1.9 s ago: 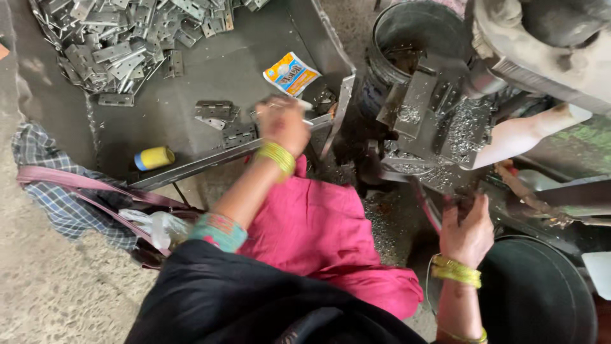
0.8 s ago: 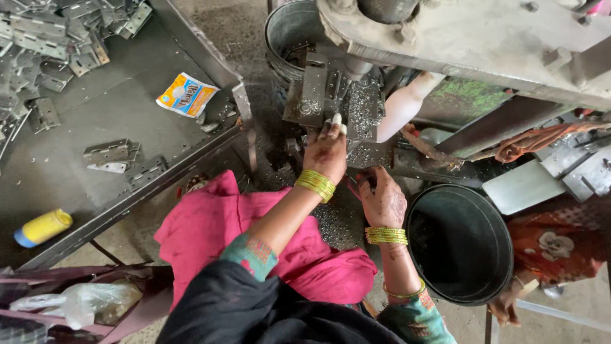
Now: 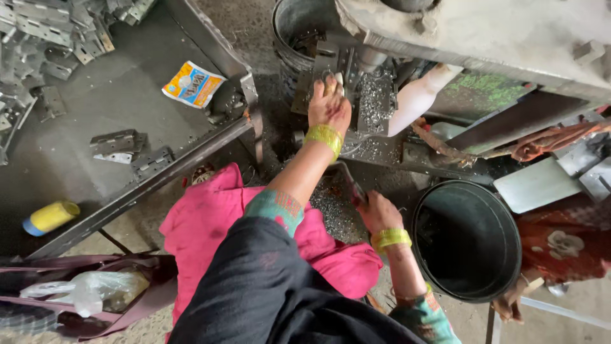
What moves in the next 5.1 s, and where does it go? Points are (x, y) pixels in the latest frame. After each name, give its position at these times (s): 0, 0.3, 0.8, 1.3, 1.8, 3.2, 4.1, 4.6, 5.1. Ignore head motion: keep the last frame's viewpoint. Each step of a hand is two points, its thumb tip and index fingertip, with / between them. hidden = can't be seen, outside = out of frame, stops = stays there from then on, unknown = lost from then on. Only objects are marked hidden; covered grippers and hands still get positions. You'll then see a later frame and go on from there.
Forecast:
bent metal drill press lever: (347, 177) (346, 190) (345, 187) (343, 191) (354, 176) (344, 184) (344, 178) (342, 186) (342, 188)
left hand: (331, 104)/(327, 93) (338, 113)/(339, 99) (337, 110)/(338, 88) (339, 94)/(338, 75) (328, 146)/(334, 127) (337, 104)/(334, 83) (336, 109)/(335, 88) (333, 110)/(335, 89) (339, 91)/(336, 76)
right hand: (358, 206)/(368, 207) (347, 209)/(360, 214) (346, 211)/(356, 215) (345, 214)/(356, 214) (373, 167)/(398, 151) (348, 206)/(360, 205) (350, 206)/(360, 204) (344, 208)/(356, 210) (342, 211)/(351, 210)

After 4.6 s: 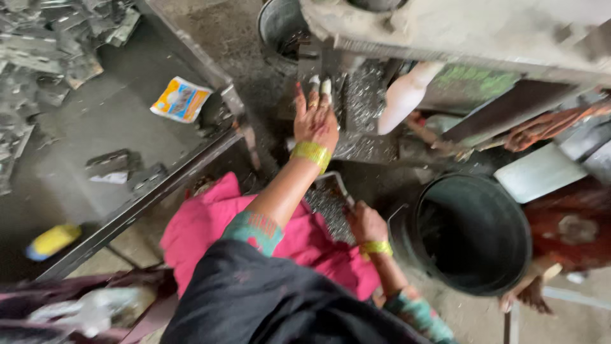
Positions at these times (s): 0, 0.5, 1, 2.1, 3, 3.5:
bent metal drill press lever: (341, 187) (342, 190) (343, 178) (345, 156) (347, 172) (350, 174)
steel hinge: (110, 163) (110, 163) (110, 163) (123, 154) (280, 127) (329, 98)
left hand: (324, 113)/(325, 92) (328, 93)/(324, 78) (321, 112)/(325, 91) (118, 142)/(136, 140) (268, 127)/(267, 114) (331, 135)/(326, 119)
right hand: (345, 210)/(357, 211) (343, 213)/(352, 211) (348, 200)/(363, 197) (384, 128)/(399, 117) (371, 168)/(381, 152) (366, 175)/(375, 161)

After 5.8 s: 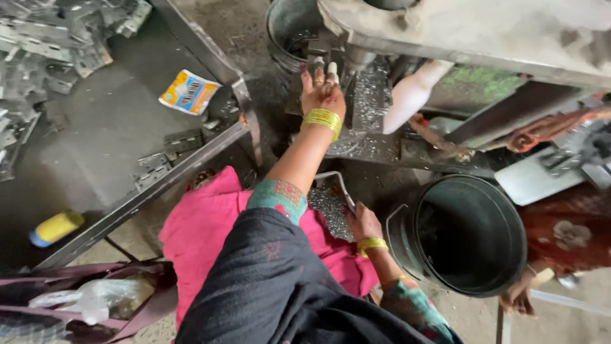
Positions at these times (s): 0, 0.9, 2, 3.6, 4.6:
bent metal drill press lever: (344, 189) (355, 170) (345, 176) (346, 186) (347, 175)
left hand: (328, 92)/(325, 75) (343, 115)/(340, 110) (327, 96)/(322, 80) (334, 91)/(330, 71) (336, 99)/(337, 84)
right hand: (345, 210)/(355, 211) (366, 158)/(374, 155) (351, 201)/(365, 204) (350, 210)/(359, 209) (356, 199)/(367, 198)

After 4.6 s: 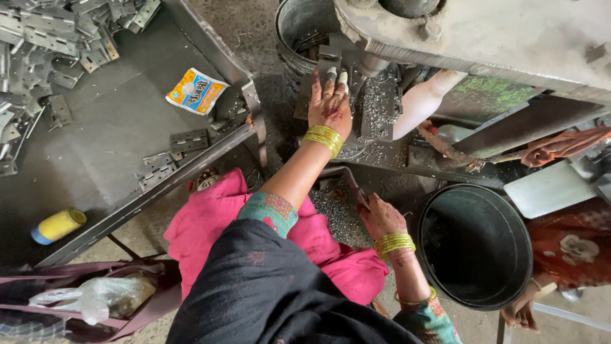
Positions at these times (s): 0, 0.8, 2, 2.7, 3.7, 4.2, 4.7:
bent metal drill press lever: (351, 182) (352, 181) (353, 166) (352, 180) (347, 189) (348, 191) (353, 168)
steel hinge: (189, 140) (189, 140) (199, 124) (344, 88) (349, 74) hidden hidden
left hand: (343, 104)/(344, 89) (325, 124)/(328, 102) (185, 119)/(188, 113) (339, 134)/(339, 120) (345, 112)/(342, 94) (340, 97)/(338, 80) (330, 138)/(337, 120)
right hand: (359, 207)/(371, 205) (354, 209)/(364, 211) (374, 182)/(382, 177) (356, 208)/(371, 193) (349, 215)/(361, 217) (351, 217)/(362, 218) (372, 178)/(392, 158)

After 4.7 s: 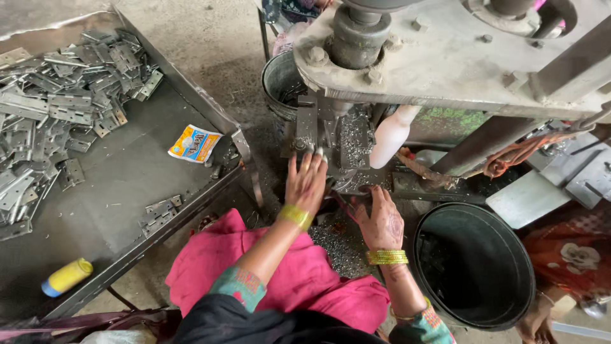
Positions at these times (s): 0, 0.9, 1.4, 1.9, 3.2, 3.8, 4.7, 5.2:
bent metal drill press lever: (340, 199) (338, 202) (340, 203) (340, 206) (343, 224) (344, 195) (341, 198) (338, 194)
steel hinge: (160, 215) (160, 215) (160, 215) (160, 215) (160, 215) (138, 209) (254, 157) hidden
left hand: (317, 174)/(322, 158) (318, 181)/(324, 170) (332, 174)/(330, 154) (323, 155)/(323, 137) (325, 134)/(321, 113) (167, 214)/(153, 201) (245, 162)/(242, 146) (237, 143)/(244, 113)
right hand: (358, 205)/(374, 186) (354, 210)/(361, 199) (351, 205)/(361, 198) (352, 227)/(364, 212) (351, 249)/(360, 249) (368, 184)/(376, 182) (362, 198)/(368, 187) (357, 196)/(364, 191)

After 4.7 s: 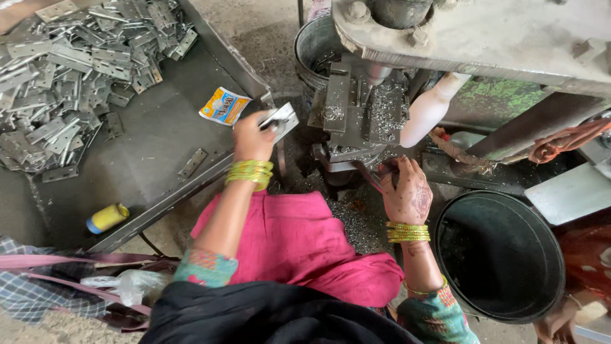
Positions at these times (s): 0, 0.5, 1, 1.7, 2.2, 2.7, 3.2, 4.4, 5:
bent metal drill press lever: (365, 172) (362, 168) (363, 169) (362, 190) (363, 196) (362, 198) (362, 201) (367, 176) (365, 184)
left hand: (271, 128)/(270, 112) (265, 108)/(273, 77) (334, 120)/(342, 109) (354, 116)/(353, 112) (352, 117)/(349, 100) (355, 111)/(352, 95) (356, 108)/(354, 89) (350, 134)/(350, 121) (352, 120)/(352, 107)
right hand: (386, 174)/(394, 164) (381, 172)/(389, 167) (380, 172)/(387, 168) (367, 214)/(381, 210) (368, 218)/(379, 223) (365, 218)/(378, 222) (363, 224)/(377, 228) (386, 177)/(399, 159) (375, 205)/(387, 202)

